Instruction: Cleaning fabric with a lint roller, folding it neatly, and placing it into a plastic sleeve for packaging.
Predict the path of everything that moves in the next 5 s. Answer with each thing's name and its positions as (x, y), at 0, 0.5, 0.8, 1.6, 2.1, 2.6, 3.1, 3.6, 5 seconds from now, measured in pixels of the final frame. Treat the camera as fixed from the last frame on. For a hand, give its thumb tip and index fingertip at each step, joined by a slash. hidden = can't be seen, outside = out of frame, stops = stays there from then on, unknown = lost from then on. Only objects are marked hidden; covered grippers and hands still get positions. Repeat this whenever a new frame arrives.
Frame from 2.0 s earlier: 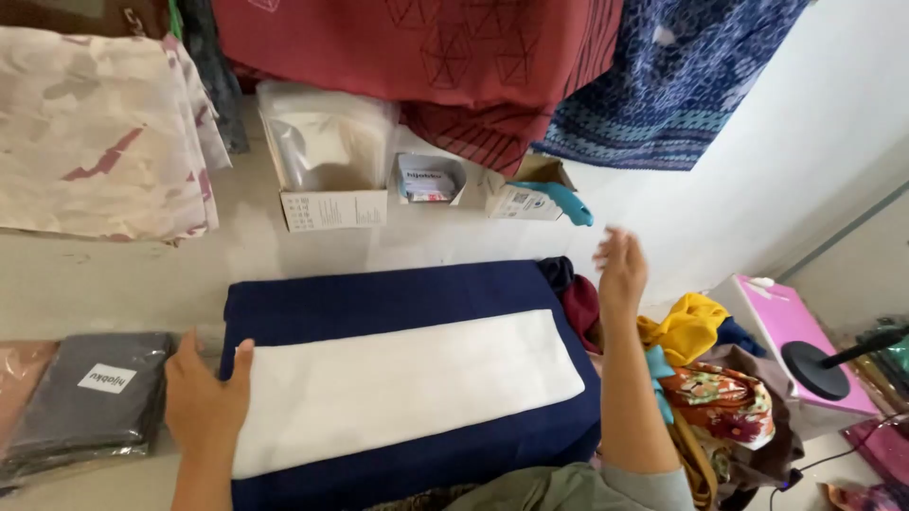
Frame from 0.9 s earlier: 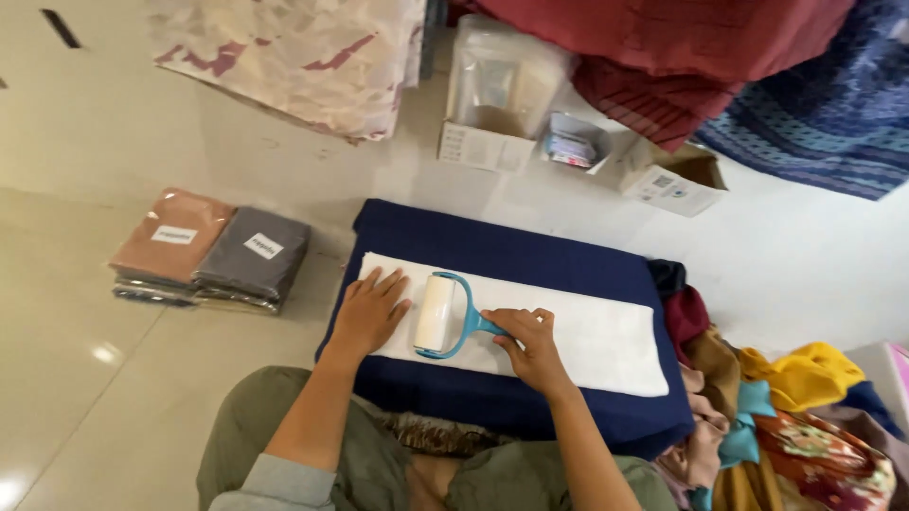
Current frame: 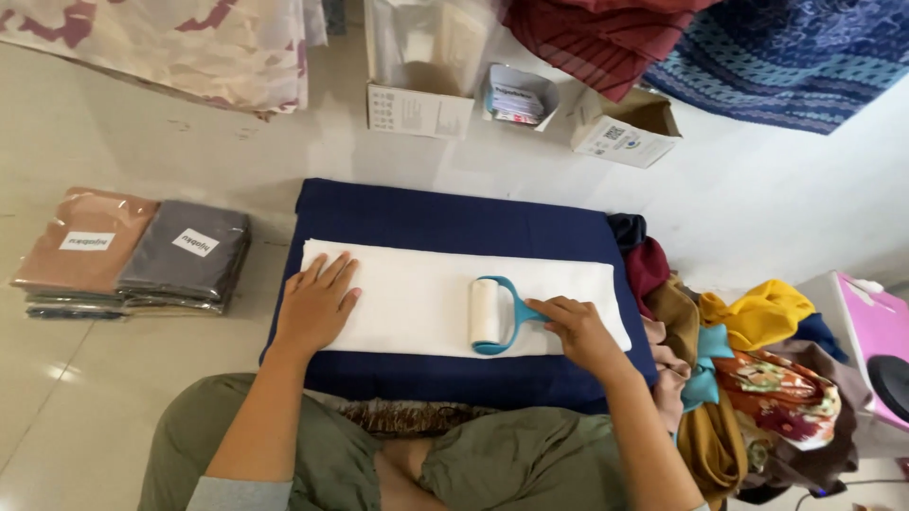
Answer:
blue lint roller: (508, 314) (439, 306) (436, 302) (641, 324) (416, 285) (560, 289) (462, 268) (629, 293) (661, 331)
right hand: (546, 321)/(524, 303) (478, 309)/(455, 291) (475, 303)/(450, 287) (679, 336)/(662, 314) (456, 286)/(431, 274) (594, 292)/(575, 280) (501, 268)/(476, 257) (678, 309)/(648, 285) (706, 347)/(683, 324)

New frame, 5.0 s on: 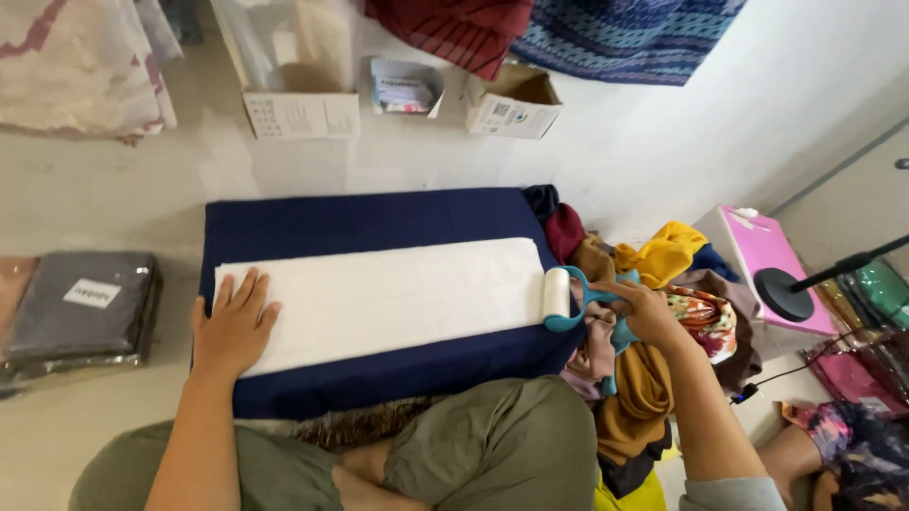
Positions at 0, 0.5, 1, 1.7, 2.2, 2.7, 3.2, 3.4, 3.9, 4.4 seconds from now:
white fabric: (386, 302) (386, 302) (367, 307) (418, 279) (481, 288) (494, 287) (496, 297) (493, 296) (474, 285) (429, 318)
blue lint roller: (575, 297) (541, 82) (544, 108) stops
left hand: (276, 303)/(265, 279) (240, 335)/(199, 313) (241, 325)/(203, 291) (328, 261)/(318, 202) (547, 283)/(534, 245) (477, 273)/(465, 249) (420, 312)/(395, 301) (425, 332)/(397, 319) (413, 278)/(406, 275) (382, 199)/(378, 191)
right hand: (615, 304)/(592, 287) (561, 116)/(569, 96) (443, 215)/(450, 174) (403, 332)/(408, 245) (582, 266)/(561, 260) (552, 292)/(551, 257) (451, 267)/(445, 242) (406, 273)/(392, 252) (492, 235)/(493, 221) (495, 201)/(496, 184)

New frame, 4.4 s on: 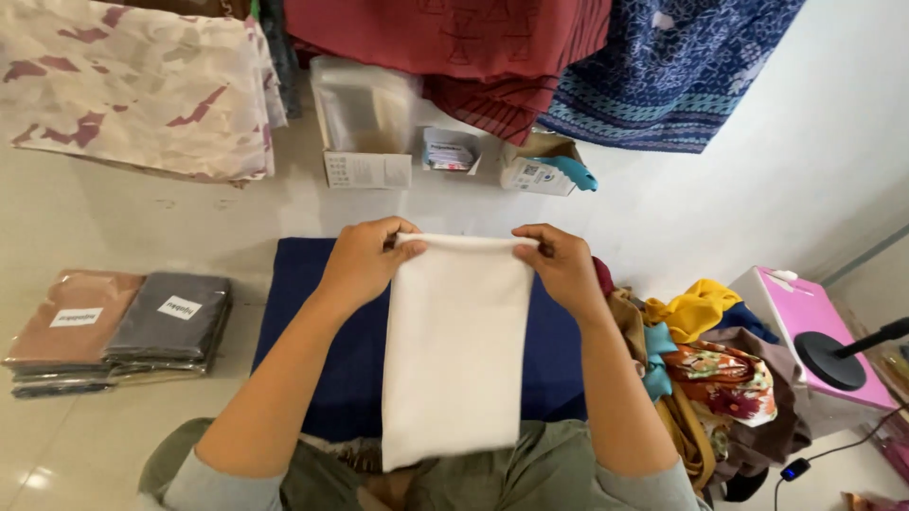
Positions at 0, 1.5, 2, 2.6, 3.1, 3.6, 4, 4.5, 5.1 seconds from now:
white fabric: (456, 348) (409, 335) (407, 332) (409, 329) stops
left hand: (420, 247)/(417, 241) (364, 302)/(359, 297) (367, 298)/(361, 287) (357, 303)/(354, 288) (367, 305)/(364, 286) (377, 300)/(361, 286) (362, 300)/(359, 285) (361, 301)/(360, 287) (366, 303)/(375, 296)
right hand: (516, 251)/(517, 237) (437, 295)/(444, 296) (433, 298)/(434, 299) (431, 294)/(444, 276) (447, 294)/(464, 277) (446, 288)/(458, 276) (443, 281)/(445, 267) (440, 289)/(444, 284) (450, 284)/(459, 276)

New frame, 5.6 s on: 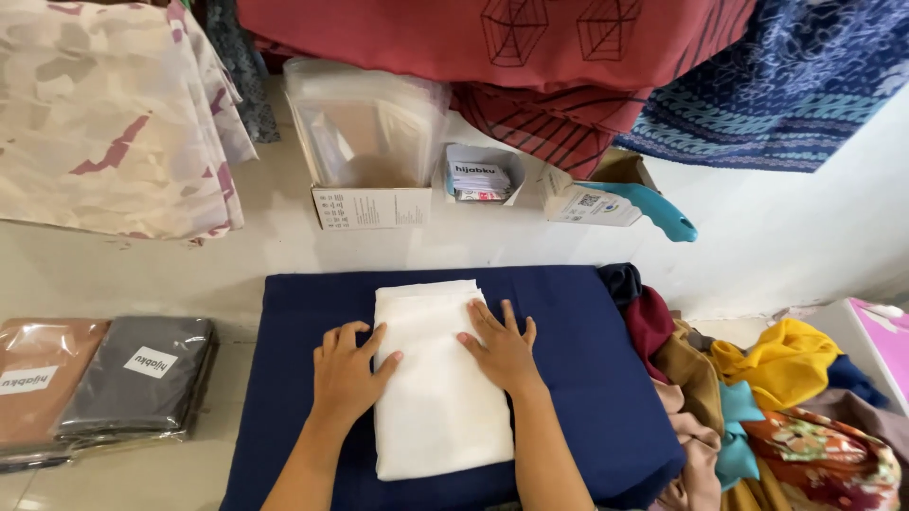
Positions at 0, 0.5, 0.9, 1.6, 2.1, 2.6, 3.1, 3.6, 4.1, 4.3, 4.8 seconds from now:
blue lint roller: (648, 204) (648, 204) (636, 181) (484, 440) (455, 315) (495, 433) (463, 300) (425, 399) (406, 318) (417, 364) (409, 322)
left hand: (398, 355)/(381, 330) (423, 422)/(418, 383) (493, 497)/(498, 431) (451, 474)/(434, 423) (454, 477)/(439, 421) (458, 478)/(443, 422) (456, 481)/(442, 426) (398, 441)/(388, 427) (402, 440)/(392, 426) (402, 443)/(392, 430) (388, 424)/(381, 413)
right hand: (461, 335)/(471, 308) (623, 243)/(631, 234) (643, 216)/(655, 166) (503, 484)/(518, 446) (462, 349)/(470, 316) (510, 494)/(516, 444) (470, 331)/(478, 302) (442, 449)/(444, 403) (413, 355)/(419, 322) (426, 412)/(432, 372) (417, 364)/(422, 329)

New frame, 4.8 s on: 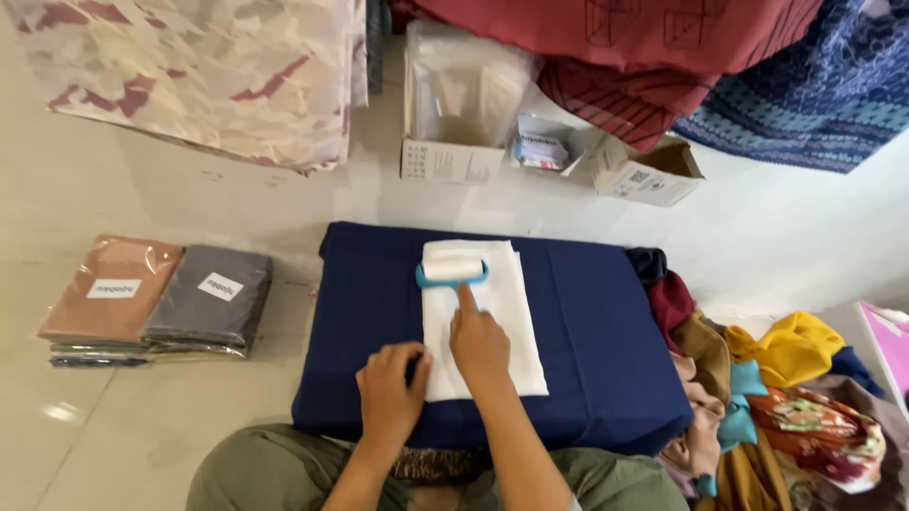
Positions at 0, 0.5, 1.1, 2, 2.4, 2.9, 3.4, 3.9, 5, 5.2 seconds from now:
white fabric: (480, 319) (480, 319) (480, 319) (480, 319) (480, 319) (480, 319) (480, 319) (480, 319) (480, 317) (491, 338)
blue lint roller: (454, 275) (483, 381) (521, 401) (531, 349) (504, 375) (462, 267) (524, 409) (520, 276) (592, 312) (592, 312)
left hand: (429, 362)/(423, 352) (440, 354)/(444, 330) (451, 365)/(436, 330) (449, 367)/(433, 332) (452, 371)/(421, 327) (435, 370)/(428, 342) (438, 365)/(429, 336) (435, 367)/(424, 338) (432, 372)/(432, 360) (431, 379)/(431, 372)
right hand: (457, 314)/(463, 285) (491, 435)/(493, 394) (532, 460)/(539, 414) (538, 402)/(543, 363) (513, 426)/(518, 385) (463, 301)/(469, 272) (533, 473)/(539, 428) (517, 310)/(529, 284) (530, 390)/(524, 378) (546, 407)/(541, 392)

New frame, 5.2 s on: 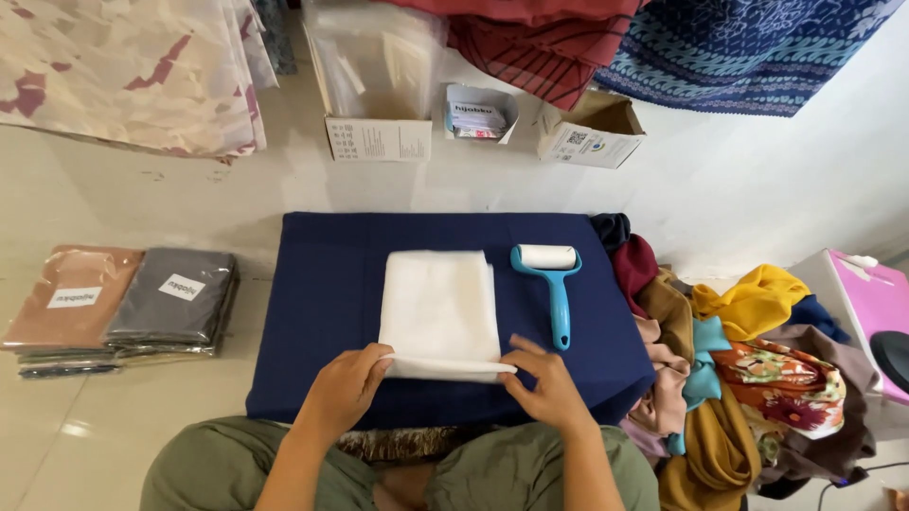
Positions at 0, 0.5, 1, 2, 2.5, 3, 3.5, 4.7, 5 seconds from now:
white fabric: (442, 317) (448, 314) (450, 312) (438, 339) (443, 342) stops
blue lint roller: (551, 281) (551, 281) (551, 281) (551, 281) (530, 259) (471, 322) (449, 320) (505, 346) (453, 345)
left hand: (386, 362)/(388, 356) (395, 271)/(395, 277) (428, 278)/(399, 281) (377, 373)/(396, 337) (390, 329)/(395, 308) (398, 367)/(393, 320) stops
right hand: (506, 381)/(501, 366) (508, 282)/(507, 287) (483, 281)/(501, 286) (518, 367)/(485, 354) (547, 293)/(555, 273) (511, 330)/(478, 316) (487, 320)/(454, 310) (543, 348)/(510, 339) (490, 345)/(458, 335)

